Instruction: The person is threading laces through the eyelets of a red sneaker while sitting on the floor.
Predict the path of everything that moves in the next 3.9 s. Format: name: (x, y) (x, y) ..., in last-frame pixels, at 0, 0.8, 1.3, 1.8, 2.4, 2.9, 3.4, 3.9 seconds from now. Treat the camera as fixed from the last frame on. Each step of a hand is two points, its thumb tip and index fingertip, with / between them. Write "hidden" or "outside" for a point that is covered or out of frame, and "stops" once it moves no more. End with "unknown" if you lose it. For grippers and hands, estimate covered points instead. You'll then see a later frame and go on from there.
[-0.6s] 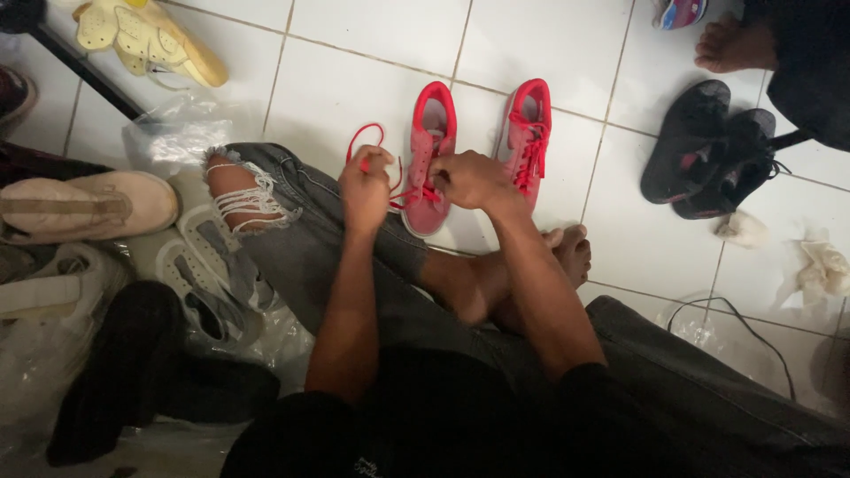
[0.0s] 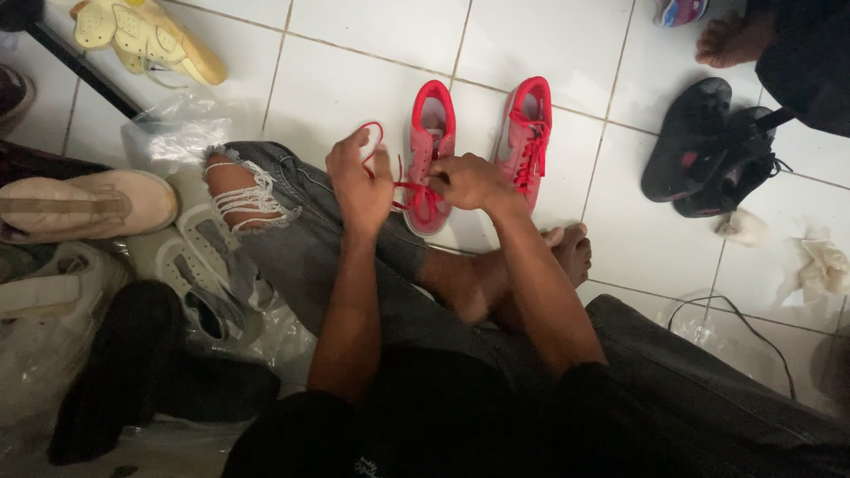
red shoelace: (397, 186) (413, 186) (391, 194) (414, 181) (415, 167) (434, 157) (433, 155) (433, 165)
left hand: (378, 146)/(369, 131) (410, 184)/(408, 188) (364, 143)/(376, 152) (409, 210)/(415, 203) (400, 153)/(391, 140) (435, 182)/(433, 174) (411, 179)/(412, 190) (416, 179)/(420, 185)
right hand: (424, 181)/(429, 181) (425, 184)/(430, 183) (428, 182)/(433, 182) (435, 186)/(431, 182) (424, 163)/(431, 162) (444, 114)/(450, 113) (482, 92)/(484, 94) (452, 156)/(438, 121)

